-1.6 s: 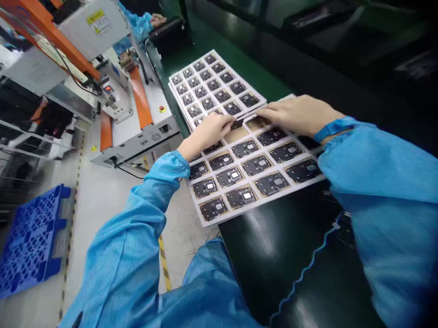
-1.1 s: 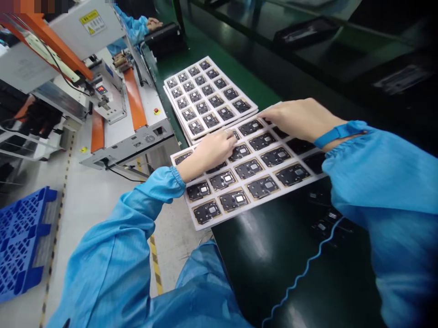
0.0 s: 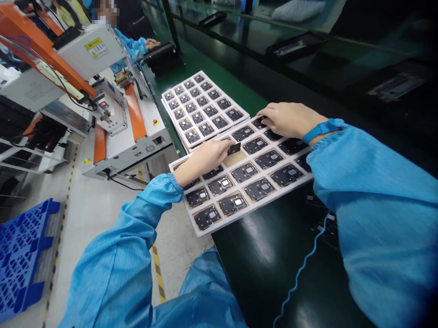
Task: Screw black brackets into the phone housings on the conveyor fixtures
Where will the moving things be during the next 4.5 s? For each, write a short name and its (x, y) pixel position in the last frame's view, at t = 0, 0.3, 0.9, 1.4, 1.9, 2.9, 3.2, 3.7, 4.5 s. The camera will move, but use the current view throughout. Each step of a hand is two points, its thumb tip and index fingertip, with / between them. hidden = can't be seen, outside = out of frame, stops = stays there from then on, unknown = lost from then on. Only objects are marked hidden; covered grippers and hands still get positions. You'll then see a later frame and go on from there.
black bracket: (234, 149) (235, 158) hidden hidden hidden hidden hidden (226, 162) (226, 162)
black bracket: (274, 135) (274, 135) (274, 135) (274, 135) (274, 135) (266, 132) (271, 135) (272, 145) (274, 142)
black bracket: (244, 172) (244, 172) (244, 172) (244, 172) (244, 172) (244, 172) (242, 173) (239, 174) (237, 165)
left hand: (227, 150)/(234, 145) (229, 164)/(234, 158) (243, 157)/(242, 157) (250, 153)/(250, 149) (247, 142)/(245, 145) (249, 148)/(250, 151) (244, 172)/(244, 171) (241, 176)/(241, 174) (235, 163)/(244, 160)
right hand: (262, 122)/(259, 119) (270, 129)/(264, 122) (272, 130)/(267, 128) (278, 127)/(257, 127) (268, 118)/(258, 119) (279, 129)/(266, 128) (288, 133)/(265, 133) (294, 141)/(268, 140) (283, 132)/(276, 131)

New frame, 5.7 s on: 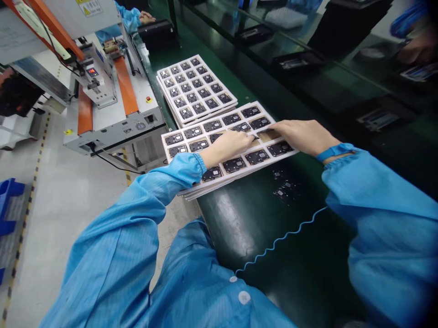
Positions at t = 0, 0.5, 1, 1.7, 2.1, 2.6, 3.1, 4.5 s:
black bracket: (252, 136) (250, 132) (249, 137) (246, 143) stops
black bracket: (234, 165) (234, 165) (234, 165) (234, 163) (233, 163) (233, 151) (234, 159) hidden
black bracket: (279, 149) (279, 149) (279, 149) (277, 152) (275, 152) (274, 139) (273, 134) (281, 128)
black bracket: (257, 157) (257, 157) (257, 157) (257, 157) (257, 157) (257, 157) (257, 157) (257, 133)
left hand: (244, 141)/(247, 142) (240, 133)/(247, 133) (244, 139)/(247, 140) (231, 165)/(231, 163) (230, 165)/(229, 161) (227, 150)/(227, 153) (231, 160)/(229, 162) (250, 133)/(259, 130)
right hand: (280, 133)/(267, 129) (271, 126)/(265, 124) (283, 136)/(268, 136) (286, 154)/(274, 145) (297, 152)/(274, 148) (285, 141)/(274, 138) (280, 129)/(273, 130) (266, 243)/(260, 225)

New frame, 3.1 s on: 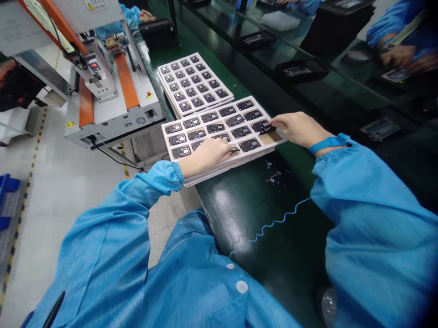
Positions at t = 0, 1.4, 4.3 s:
black bracket: (231, 150) hidden (247, 141)
black bracket: (267, 128) (275, 123) (275, 123)
black bracket: (249, 144) (254, 128) (288, 117)
left hand: (228, 152)/(226, 155) (246, 128)/(255, 125) (328, 286)/(320, 291)
right hand: (274, 124)/(268, 126) (259, 227)/(254, 213) unknown

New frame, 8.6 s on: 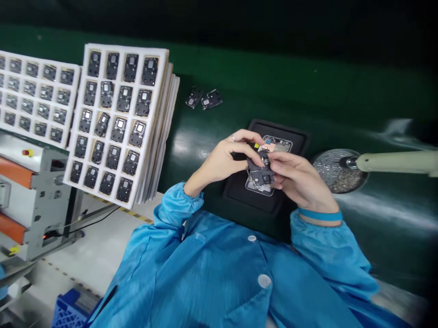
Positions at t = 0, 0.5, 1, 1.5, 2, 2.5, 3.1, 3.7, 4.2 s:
black bracket: (261, 170) (315, 144) (271, 156) stops
left hand: (256, 162)/(262, 168) (248, 156)/(253, 137) (248, 172)/(254, 158) (262, 179)/(263, 162) (266, 183)/(264, 163) (267, 189)/(271, 164) (263, 154)/(273, 144) (264, 157)/(270, 148) (265, 159)/(271, 149)
right hand: (267, 164)/(261, 161) (327, 150)/(322, 140) (281, 157)/(274, 150) (279, 157)/(275, 148) (283, 159)/(281, 149) (284, 158)/(281, 148) (284, 153)/(276, 145) (279, 165)/(278, 152) (284, 168)/(280, 151)

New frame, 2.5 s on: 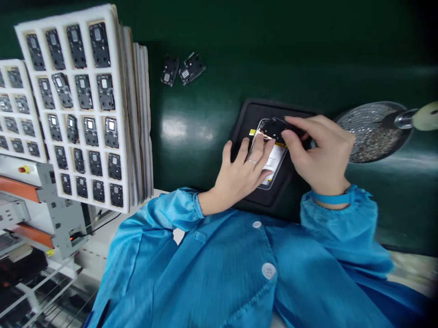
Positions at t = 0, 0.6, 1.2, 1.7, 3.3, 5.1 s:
black bracket: (275, 129) (274, 128) (273, 129) (274, 130) (282, 131) outside
black fixture with phone housing: (268, 154) (265, 158) (267, 154) (268, 155) (267, 160) outside
pale electric screwdriver: (426, 118) (426, 118) (426, 118) (426, 118) (388, 113) outside
left hand: (269, 171)/(272, 142) (260, 133)/(272, 116) (263, 135)/(269, 121) (264, 137)/(270, 123) (294, 166)/(294, 140) (273, 47)/(302, 24)
right hand: (287, 133)/(282, 120) (286, 126)/(276, 117) (281, 142)/(280, 126) (287, 145)/(281, 124) (323, 112)/(369, 78) outside

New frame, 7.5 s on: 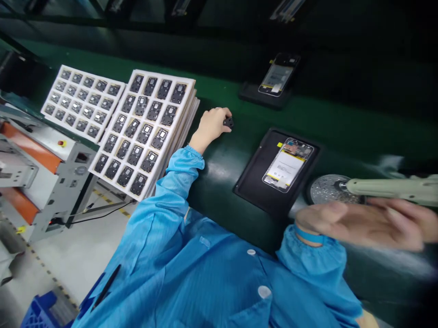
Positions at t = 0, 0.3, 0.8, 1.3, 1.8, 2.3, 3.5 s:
black bracket: (228, 122) (269, 169) (310, 165) (278, 177) stops
black fixture with phone housing: (281, 169) (281, 169) (281, 169) (266, 191) (268, 193) (269, 192) (271, 191)
left hand: (225, 131)/(231, 119) (258, 165)/(268, 178) (244, 179)/(257, 163) (262, 201)/(269, 187) (271, 201)/(272, 183) (271, 202)/(275, 184) (274, 205)/(274, 183)
right hand: (330, 204)/(357, 161) (275, 163)/(272, 174) (303, 170)/(316, 162) (282, 178)/(280, 172) (285, 178)/(283, 170) (285, 177)/(283, 170) (286, 179)/(287, 170)

